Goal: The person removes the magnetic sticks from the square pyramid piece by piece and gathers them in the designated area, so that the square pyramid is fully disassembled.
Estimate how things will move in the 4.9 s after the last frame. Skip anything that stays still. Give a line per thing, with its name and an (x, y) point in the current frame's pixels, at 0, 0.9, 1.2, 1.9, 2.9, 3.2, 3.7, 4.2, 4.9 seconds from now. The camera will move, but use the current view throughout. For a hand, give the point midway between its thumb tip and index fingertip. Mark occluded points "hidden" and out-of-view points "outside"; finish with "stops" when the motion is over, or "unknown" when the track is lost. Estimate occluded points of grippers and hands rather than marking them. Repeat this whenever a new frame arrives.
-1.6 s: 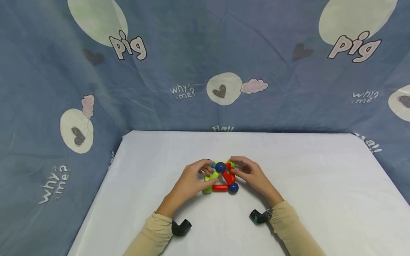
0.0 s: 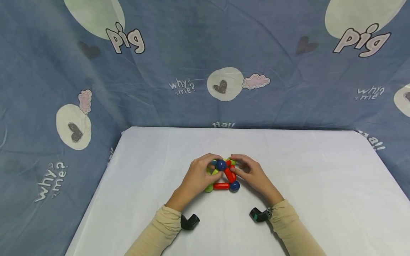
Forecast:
dark blue magnetic ball: (221, 165) (220, 166) (220, 166) (220, 166) (221, 166) (220, 167) (221, 167) (211, 160) (208, 157)
light blue magnetic stick: (214, 163) (213, 164) (213, 163) (214, 162) (214, 162) (213, 162) (214, 162) (218, 156) (222, 154)
red magnetic stick: (229, 164) (228, 164) (228, 164) (228, 164) (228, 164) (227, 164) (228, 164) (230, 160) (234, 156)
magnetic stick-and-ball pyramid frame: (222, 176) (221, 176) (221, 176) (221, 176) (221, 176) (222, 177) (222, 177) (223, 171) (227, 167)
left hand: (217, 166) (216, 167) (216, 167) (216, 167) (216, 167) (217, 167) (216, 167) (210, 160) (206, 157)

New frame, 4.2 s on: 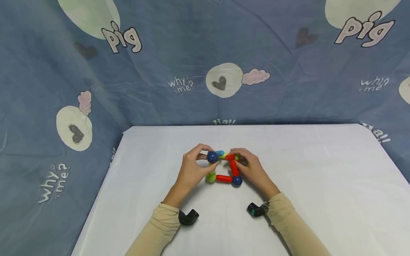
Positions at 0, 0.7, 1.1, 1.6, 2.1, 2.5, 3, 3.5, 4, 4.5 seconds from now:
left hand: (210, 158) (207, 155) (204, 155) (204, 155) (206, 156) (207, 156) (204, 157) (211, 168) (211, 171) (210, 172)
right hand: (225, 158) (229, 154) (231, 151) (234, 151) (232, 152) (222, 146) (200, 157) stops

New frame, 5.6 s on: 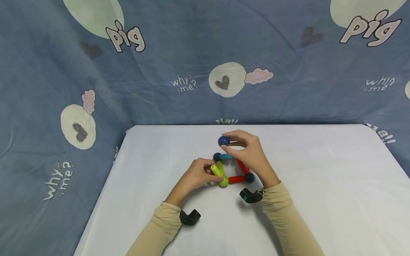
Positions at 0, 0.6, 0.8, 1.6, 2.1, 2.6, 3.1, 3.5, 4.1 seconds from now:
dark blue magnetic ball: (224, 142) (231, 137) (232, 137) (237, 138) stops
light blue magnetic stick: (226, 156) (228, 156) (228, 156) (217, 161) stops
magnetic stick-and-ball pyramid frame: (233, 169) (235, 167) (235, 166) (224, 174) stops
right hand: (216, 141) (224, 136) (224, 137) (230, 136) (232, 139) (231, 140) stops

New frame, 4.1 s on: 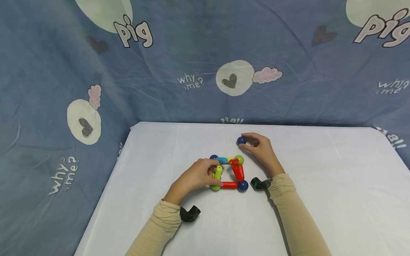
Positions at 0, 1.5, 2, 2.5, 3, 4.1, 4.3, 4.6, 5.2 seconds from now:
lime green magnetic stick: (218, 174) (217, 172) (216, 173) (214, 172) (212, 172) (205, 156) (196, 154) (175, 156) (166, 156)
left hand: (216, 178) (213, 177) (211, 176) (210, 176) (208, 176) (203, 158) (192, 157) (170, 156) (159, 155)
right hand: (235, 140) (231, 161) stops

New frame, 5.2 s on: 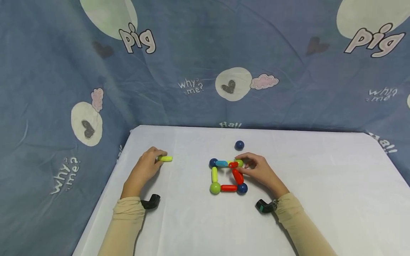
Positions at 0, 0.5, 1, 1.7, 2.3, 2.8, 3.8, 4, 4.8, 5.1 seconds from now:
light blue magnetic stick: (222, 164) (222, 164) (222, 164) (222, 164) (218, 174) (213, 170) (208, 163) (208, 164) (188, 158) (185, 158)
red magnetic stick: (233, 164) (233, 165) (234, 165) (233, 168) (231, 175) stops
magnetic stick-and-ball pyramid frame: (227, 176) (227, 176) (228, 176) (227, 179) (225, 187) stops
left hand: (159, 158) (160, 158) (161, 156) (204, 167) (213, 176) (209, 173) (204, 166) (204, 167) (182, 159) (178, 158)
right hand: (230, 164) (230, 164) (230, 164) (229, 167) (227, 174) stops

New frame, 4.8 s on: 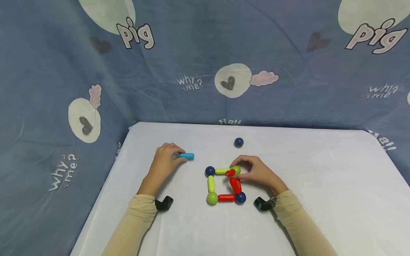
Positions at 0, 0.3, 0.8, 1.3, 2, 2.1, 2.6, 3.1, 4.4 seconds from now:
left hand: (181, 156) (177, 155) (176, 155) (175, 155) (174, 155) (174, 155) (175, 155) (195, 160) (218, 174)

